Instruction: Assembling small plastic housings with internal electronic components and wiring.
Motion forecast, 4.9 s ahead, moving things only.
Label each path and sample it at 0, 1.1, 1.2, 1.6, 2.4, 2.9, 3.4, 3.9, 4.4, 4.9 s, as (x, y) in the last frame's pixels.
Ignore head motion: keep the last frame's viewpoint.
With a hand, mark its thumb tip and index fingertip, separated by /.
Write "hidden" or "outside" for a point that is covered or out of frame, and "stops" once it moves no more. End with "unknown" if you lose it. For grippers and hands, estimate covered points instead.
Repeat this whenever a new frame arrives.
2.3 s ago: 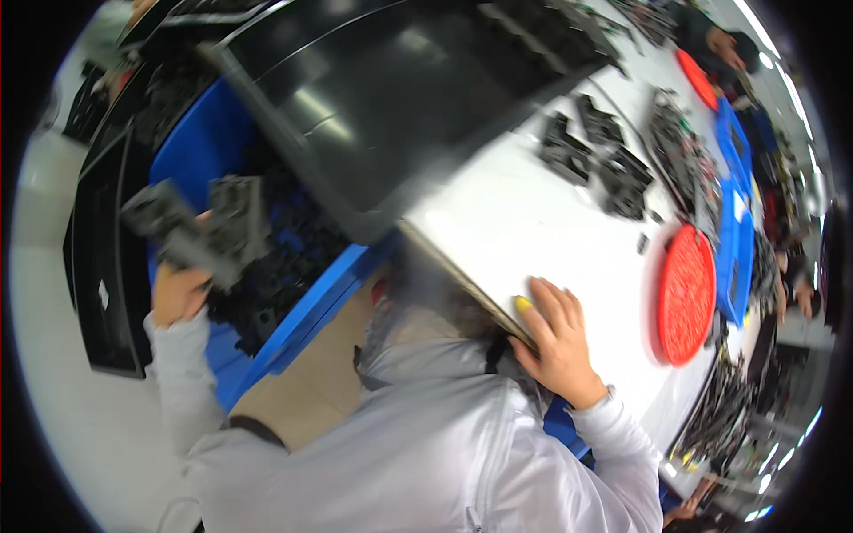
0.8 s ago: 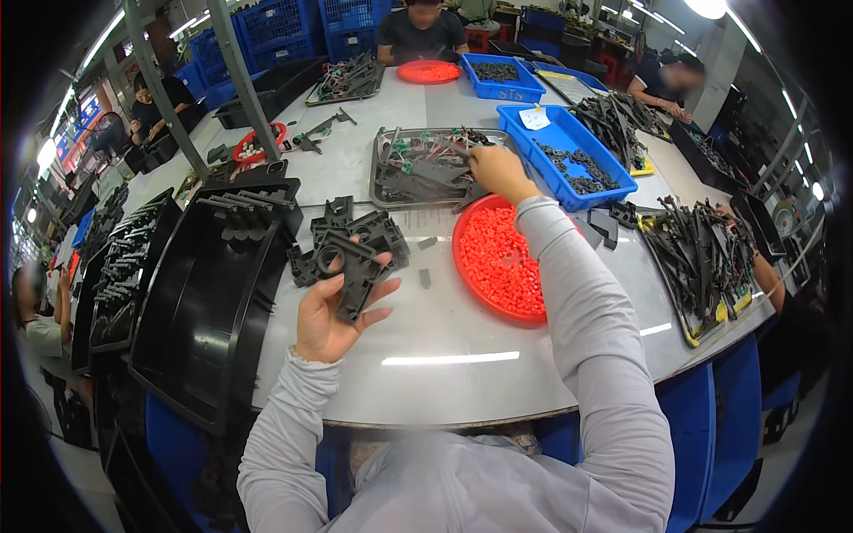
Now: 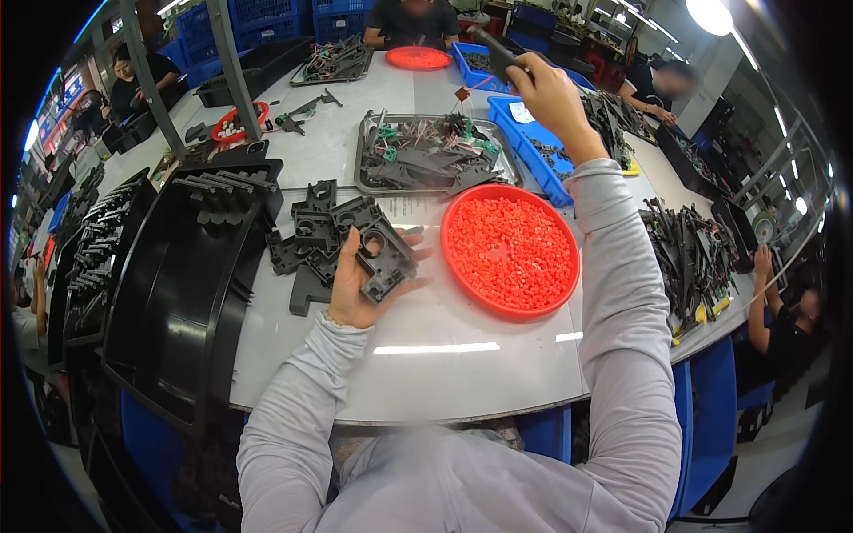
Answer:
grey plastic housing with round hole: (376, 248) (400, 286) (417, 300) (434, 308) (437, 314) (432, 323) (439, 336) (430, 330) stops
long grey plastic cover with wired electronics: (501, 59) (473, 270) (456, 283) (446, 302) (435, 311) (431, 333) (434, 345) (422, 335) stops
left hand: (346, 226)/(402, 227) (370, 283)/(427, 254) (406, 317)/(434, 261) (455, 355)/(448, 276) (471, 345)/(451, 297) (459, 363)/(457, 306) (456, 373)/(463, 323) (451, 362)/(454, 322) (446, 367)/(453, 326) (452, 364)/(455, 326)
right hand: (510, 69)/(513, 67) (497, 283)/(488, 268) (481, 296)/(474, 280) (466, 315)/(465, 295) (459, 324)/(457, 303) (555, 220)/(552, 209) (598, 193)/(598, 187) (556, 167)/(575, 167) (539, 179)/(543, 175) (537, 178)/(542, 173)

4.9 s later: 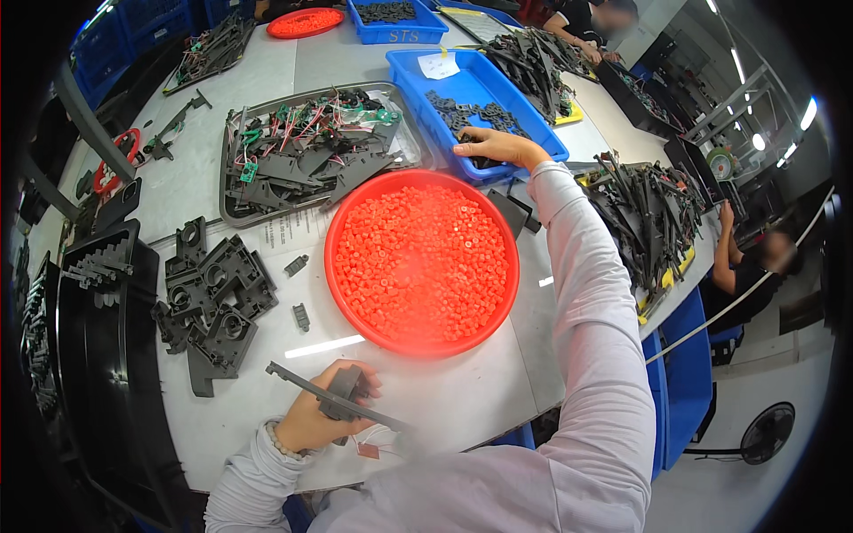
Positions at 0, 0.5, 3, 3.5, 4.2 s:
grey plastic housing with round hole: (344, 393) (342, 391) (318, 389) (299, 450) (384, 459)
long grey plastic cover with wired electronics: (336, 398) (334, 398) (291, 375) (244, 437) (343, 435)
handful of small grey plates: (480, 149) (480, 144) (518, 348) stops
left hand: (374, 426)/(370, 374) (373, 422)/(369, 372) (298, 362)/(334, 346) (276, 435)/(306, 402) (371, 441)/(403, 425)
right hand: (452, 148)/(460, 136) (458, 129)/(460, 140) (473, 378)/(481, 339) (442, 401)/(436, 375) (461, 386)/(461, 380)

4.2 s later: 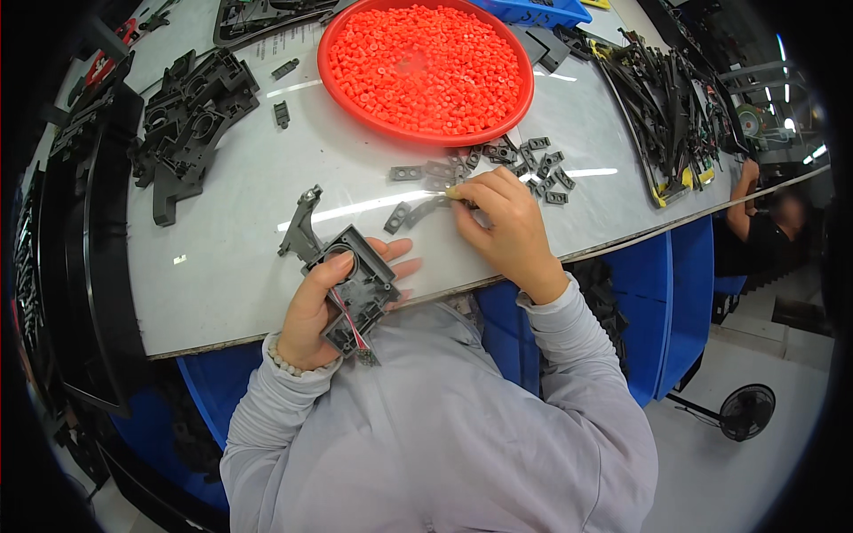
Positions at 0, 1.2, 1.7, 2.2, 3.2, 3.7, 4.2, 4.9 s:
grey plastic housing with round hole: (355, 284) (317, 264) (209, 208) (193, 250) stops
long grey plastic cover with wired electronics: (304, 233) (254, 236) (158, 183) (144, 245) stops
small grey two-hole plate: (397, 217) (397, 217) (397, 217) (397, 217) (377, 215) (386, 205) (386, 205) (376, 211)
left hand: (341, 254)/(384, 240) (306, 241)/(327, 208) (194, 184)/(205, 173) (177, 245)/(176, 278) (380, 230)/(378, 206) (384, 224)/(378, 202) stops
right hand: (460, 204)/(460, 194) (418, 195)/(416, 186) (435, 98)/(433, 86) (437, 89)/(432, 80) (411, 213)/(397, 201) (422, 200)/(410, 183) (425, 93)/(425, 78) (407, 216)/(390, 202)

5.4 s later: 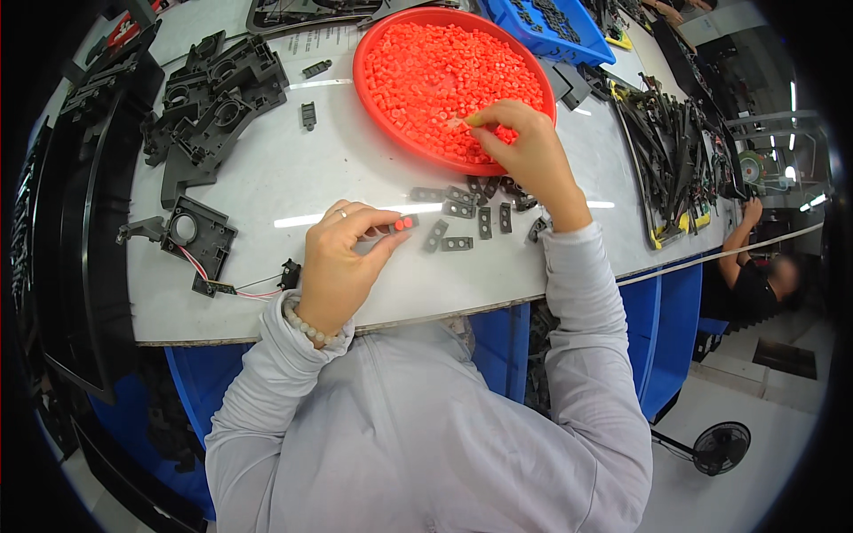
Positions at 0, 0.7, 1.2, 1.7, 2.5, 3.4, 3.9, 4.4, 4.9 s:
small grey two-hole plate: (426, 195) (423, 194) (420, 193) (408, 183) (414, 188) (417, 186) (412, 186) (413, 180) (417, 186)
small red button: hidden hidden hidden (451, 100) (423, 186) (425, 184) (418, 182) stops
left hand: (400, 237)/(399, 216) (417, 204)/(417, 179) (414, 204)/(408, 186) (408, 196)/(407, 174) (414, 203)/(417, 176) (411, 202)/(412, 171) (413, 204)/(413, 173) (409, 197)/(408, 164) (414, 198)/(415, 172)
right hand: (477, 135)/(472, 120) (449, 113)/(449, 100) (448, 108)/(447, 94) (458, 109)/(459, 98) (435, 195)/(433, 181) (442, 181)/(444, 155) (422, 192)/(412, 171) (439, 190)/(430, 160) (440, 195)/(435, 180)

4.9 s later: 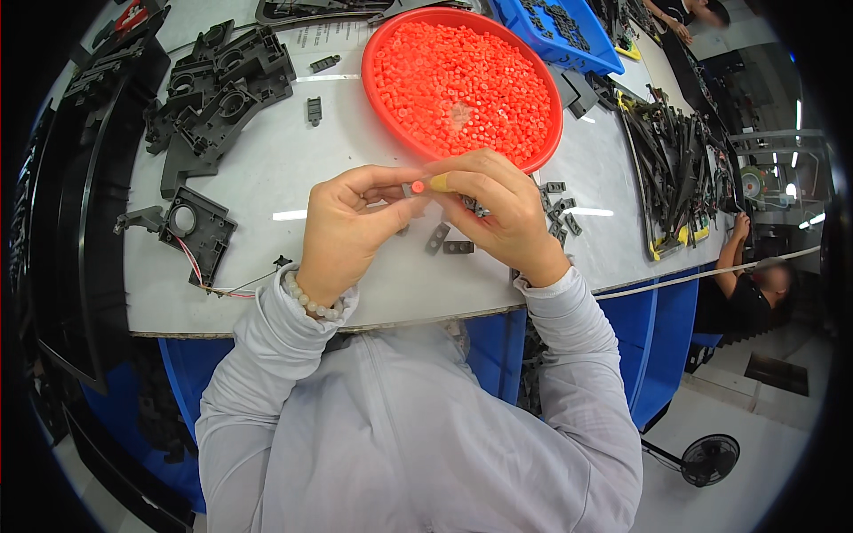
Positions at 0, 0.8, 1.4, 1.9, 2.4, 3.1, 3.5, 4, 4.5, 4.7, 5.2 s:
small grey two-hole plate: (437, 239) (437, 239) (437, 230) (441, 212) (433, 210) (429, 204) (432, 202) (427, 205) (426, 201) (417, 189) (384, 166)
small red button: hidden hidden hidden (458, 113) (442, 210) (437, 205) (439, 201) (434, 196) (428, 191) (426, 189) (390, 165)
small red button: hidden hidden hidden hidden hidden hidden (460, 124) (422, 203) (414, 194) (412, 190) (378, 168)
left hand: (418, 201)/(420, 174) (427, 246)/(424, 225) (420, 245)/(419, 229) (418, 228)/(421, 206) (416, 223)/(417, 200) (415, 214)/(412, 193) (416, 216)/(413, 195) (413, 217)/(414, 193) (415, 213)/(414, 193) (403, 202)/(402, 183) (372, 175)/(367, 158)
right hand: (444, 198)/(440, 183) (460, 165)/(453, 150) (454, 122)/(454, 111) (471, 117)/(469, 105) (451, 222)/(454, 203) (475, 125)/(470, 114) (467, 131)/(468, 122) (439, 214)/(433, 198) (444, 219)/(433, 202) (455, 177)/(443, 158) (447, 115)/(445, 104)

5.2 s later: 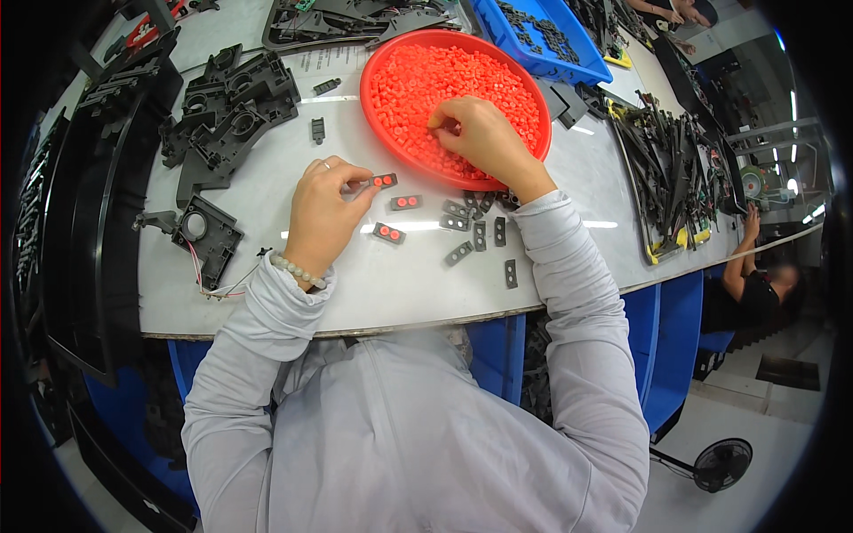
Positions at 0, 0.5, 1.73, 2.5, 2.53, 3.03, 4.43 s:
small grey two-hole plate: (458, 253) (458, 253) (457, 251) (433, 224) stops
small red button: hidden hidden hidden hidden hidden (453, 136) (438, 226)
left hand: (372, 190)/(367, 174) (428, 247)/(422, 218) (450, 261)/(444, 247) (430, 232)/(442, 213) (428, 230)/(442, 213) (429, 233)/(439, 210) (430, 240)/(436, 214)
right hand: (440, 132)/(439, 121) (443, 125)/(439, 119) (449, 122)/(453, 116) (453, 119)/(457, 117) (452, 120)/(456, 118) (459, 146)/(458, 134) (446, 147)/(445, 136)

